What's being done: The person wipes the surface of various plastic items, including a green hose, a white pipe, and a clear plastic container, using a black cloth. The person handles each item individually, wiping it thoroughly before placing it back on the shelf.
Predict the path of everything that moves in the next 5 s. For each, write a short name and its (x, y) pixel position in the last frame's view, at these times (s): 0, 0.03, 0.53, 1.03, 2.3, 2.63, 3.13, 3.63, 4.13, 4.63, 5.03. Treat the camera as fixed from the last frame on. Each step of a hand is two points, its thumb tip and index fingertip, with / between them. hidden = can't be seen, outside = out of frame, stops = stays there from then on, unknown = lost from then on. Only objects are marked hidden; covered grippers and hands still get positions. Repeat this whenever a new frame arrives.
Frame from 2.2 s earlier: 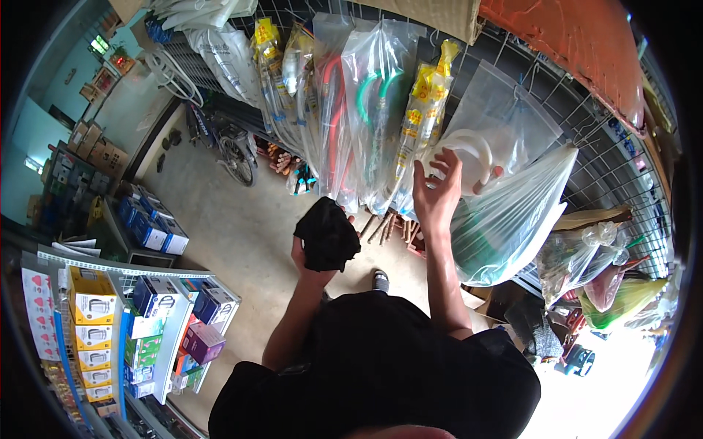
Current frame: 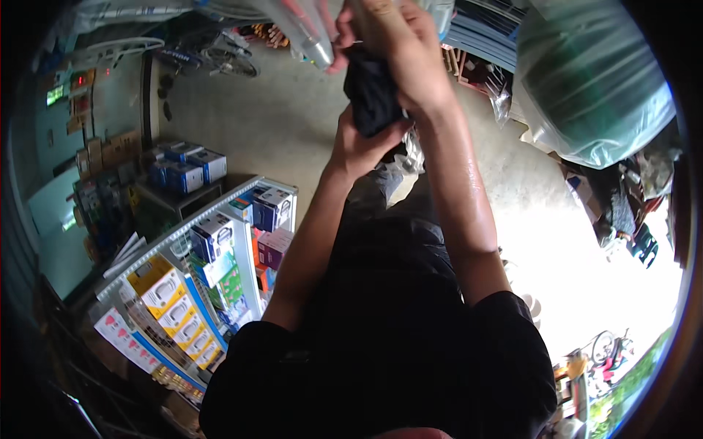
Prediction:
black cloth: (371, 92) (372, 99) (341, 142) outside outside (369, 11) (359, 111) (350, 145) (335, 128) (348, 178) (379, 130)
braided hose in yellow-labelled sleeve: (376, 13) (381, 10) outside outside outside outside outside outside hidden hidden hidden
braided hose in yellow-labelled sleeve: hidden hidden hidden outside (338, 5) outside outside outside (352, 25) (333, 5) outside
left hand: (408, 125)/(400, 106) (408, 129)/(402, 112) (353, 165)/(352, 162) outside unknown
right hand: outside/(338, 22) outside/(334, 17) outside/(390, 6) outside (348, 71)/(342, 70) (398, 49)/(380, 12) (348, 24)/(325, 29) (341, 62)/(335, 58) (359, 111)/(345, 124) (348, 96)/(350, 96) (407, 40)/(428, 24)

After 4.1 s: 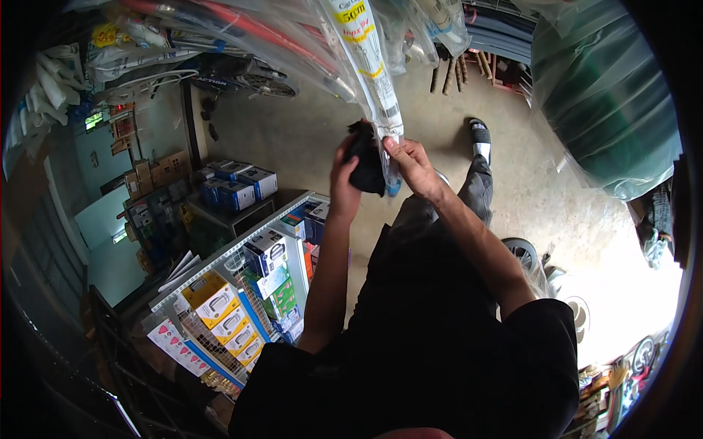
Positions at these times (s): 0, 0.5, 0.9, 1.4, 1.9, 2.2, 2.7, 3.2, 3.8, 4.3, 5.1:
black cloth: (366, 159) (383, 203) (413, 152) (398, 35) outside outside (398, 87) (379, 99) (402, 126) (421, 97) (398, 86)
braided hose in yellow-labelled sleeve: (368, 55) (346, 35) outside outside hidden hidden hidden hidden hidden hidden hidden
braided hose in yellow-labelled sleeve: hidden hidden hidden outside outside (383, 37) outside outside (351, 9) outside outside
left hand: (355, 157)/(358, 135) (380, 192)/(385, 186) (410, 154)/(417, 147) (388, 37)/(383, 7) outside outside (415, 105)/(413, 95) (395, 122)/(413, 109) (410, 160)/(418, 147) (412, 100)/(417, 65) (374, 86)/(375, 50)
right hand: (384, 143)/(375, 155) (374, 128)/(377, 126) (428, 61)/(446, 41) (436, 59)/(447, 52) (412, 159)/(410, 134) (392, 148)/(390, 137) (413, 133)/(411, 98) (394, 139)/(397, 125) (412, 160)/(414, 129) (436, 35)/(457, 13) (438, 37)/(456, 17)

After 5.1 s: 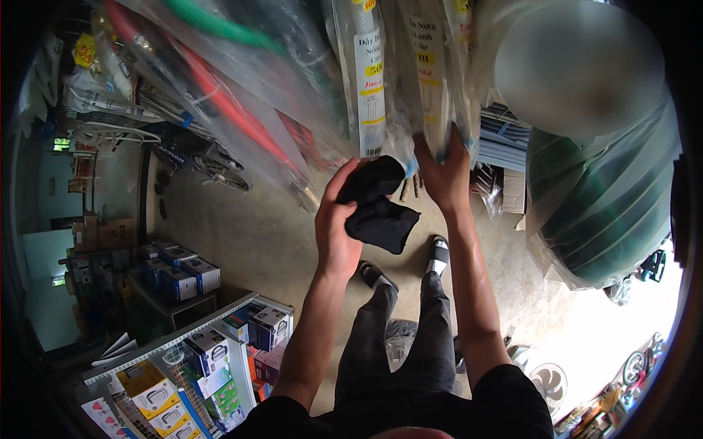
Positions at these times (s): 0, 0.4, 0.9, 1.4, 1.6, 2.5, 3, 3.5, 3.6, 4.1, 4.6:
black cloth: (377, 204) (323, 82) (438, 86) (414, 169) (377, 253) (396, 172) (404, 188) (340, 211) (357, 208) (407, 242) (444, 171)
bunch of sleeved braided hoses: (431, 71) (417, 218) (433, 217) (413, 194) (405, 176) (355, 210) (306, 111) (291, 79) (291, 79) (291, 79) hidden
braided hose in yellow-labelled sleeve: hidden hidden hidden hidden hidden hidden hidden (375, 65) (375, 65) (413, 99) (426, 117)
left hand: (352, 204)/(354, 159) (465, 98)/(496, 38) (404, 170)/(454, 155) (391, 219)/(444, 204) (362, 289)/(402, 284) (283, 172)/(385, 133) (380, 222)/(417, 204) (326, 236)/(355, 225) (337, 236)/(365, 226) (384, 252)/(411, 236) (432, 239)/(461, 230)
right hand: (418, 145)/(437, 122) (402, 243)/(403, 215) (385, 267)/(381, 224) (418, 280)/(380, 227) (452, 232)/(383, 222) (358, 295)/(364, 252) (339, 264)/(351, 246) (395, 202)/(408, 175) (409, 160)/(430, 140) (425, 187)/(430, 164) (411, 282)/(396, 263)

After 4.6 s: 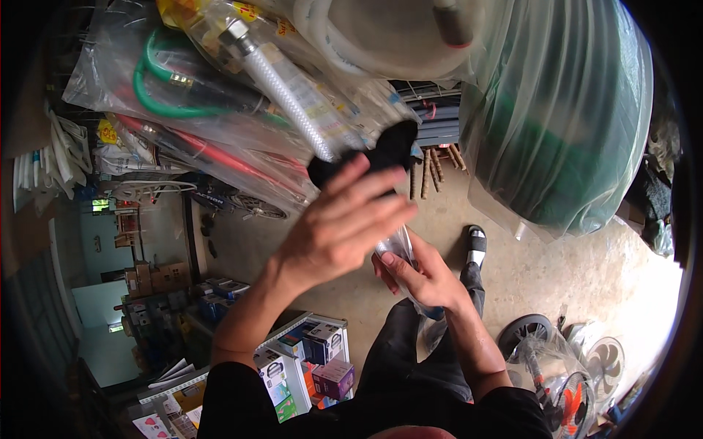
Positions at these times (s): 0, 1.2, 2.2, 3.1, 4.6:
black cloth: (373, 159) (384, 234) (457, 312) (414, 333) (373, 345)
coiled white hose in clear zip bag: (387, 30) (387, 30) (387, 30) (387, 30) (380, 344)
braided hose in yellow-labelled sleeve: (313, 126) (323, 133) (292, 92) stops
left hand: (379, 220)/(405, 206) (403, 276)/(411, 256) (441, 324)/(436, 304) (397, 338)/(388, 324) (360, 316)/(356, 304)
right hand: (393, 265)/(376, 250) (402, 265)/(395, 240) (471, 288)/(456, 265) (456, 313)/(421, 304) (381, 396)/(363, 363)

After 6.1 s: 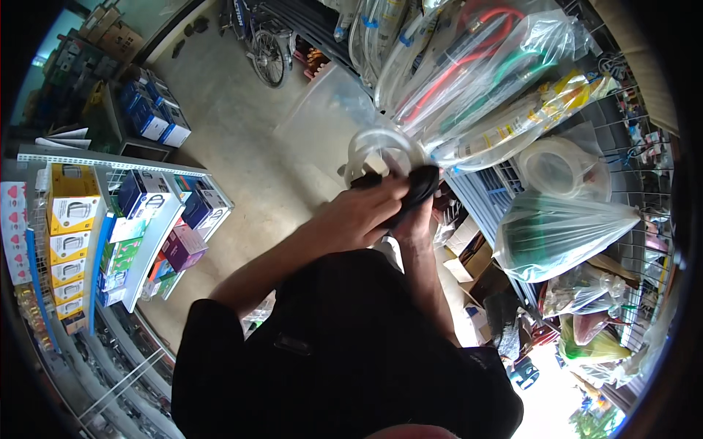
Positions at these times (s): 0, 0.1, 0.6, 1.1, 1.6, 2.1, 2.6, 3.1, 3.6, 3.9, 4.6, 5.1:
black cloth: (406, 192) (370, 169) (358, 172) (372, 126) (333, 160) (357, 210) (348, 203) (429, 182) (411, 208) (408, 199) (413, 176) (352, 160)
coiled white hose in clear zip bag: (382, 157) (387, 169) (360, 198) (381, 192) (411, 193) (382, 180) (407, 193) (394, 217) (375, 233) (383, 227) (394, 238) (403, 230)
left hand: (374, 211)/(387, 189) (353, 186)/(359, 169) (351, 189)/(370, 174) (331, 151)/(363, 130) (328, 167)/(343, 147) (370, 179)/(372, 170) (355, 167)/(355, 165) (438, 203)/(448, 186) (395, 217)/(416, 208) (382, 205)/(414, 200) (391, 201)/(439, 187) (336, 173)/(365, 149)
right hand: (442, 178)/(394, 157) (444, 177)/(400, 152) (375, 195)/(377, 167) (395, 210)/(402, 170) (430, 209)/(430, 174) (386, 232)/(376, 191) (469, 181)/(425, 150) (436, 193)/(415, 166) (409, 191)/(377, 179) (419, 190)/(382, 181) (420, 217)/(389, 202) (439, 208)/(402, 159)

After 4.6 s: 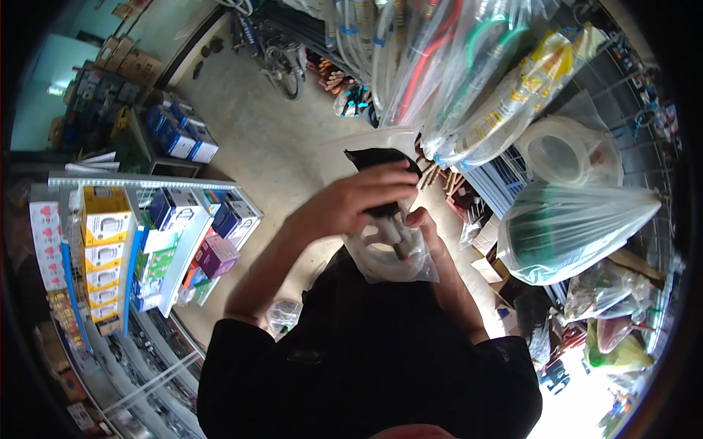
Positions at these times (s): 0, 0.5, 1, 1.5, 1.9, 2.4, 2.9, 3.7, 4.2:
black cloth: (383, 176) (337, 166) (308, 229) (366, 237) (340, 237) (333, 229) (311, 199) (313, 74) (328, 49)
coiled white hose in clear zip bag: (386, 239) (390, 231) (428, 222) (393, 210) (375, 227) (361, 207) (331, 166) (311, 55) (324, 34)
left hand: (367, 202)/(410, 184) (324, 180)/(347, 154) (311, 220)/(316, 214) (378, 235)/(379, 218) (357, 234)/(364, 226) (345, 219)/(347, 213) (319, 181)/(323, 180) (311, 62)/(312, 64) (323, 40)/(326, 44)
right hand: (410, 217)/(379, 203) (421, 206)/(385, 160) (446, 209)/(430, 202) (376, 213)/(415, 196) (387, 241)/(390, 236) (372, 217)/(379, 211) (343, 171)/(349, 169) (411, 178)/(414, 182) (364, 171)/(371, 176)

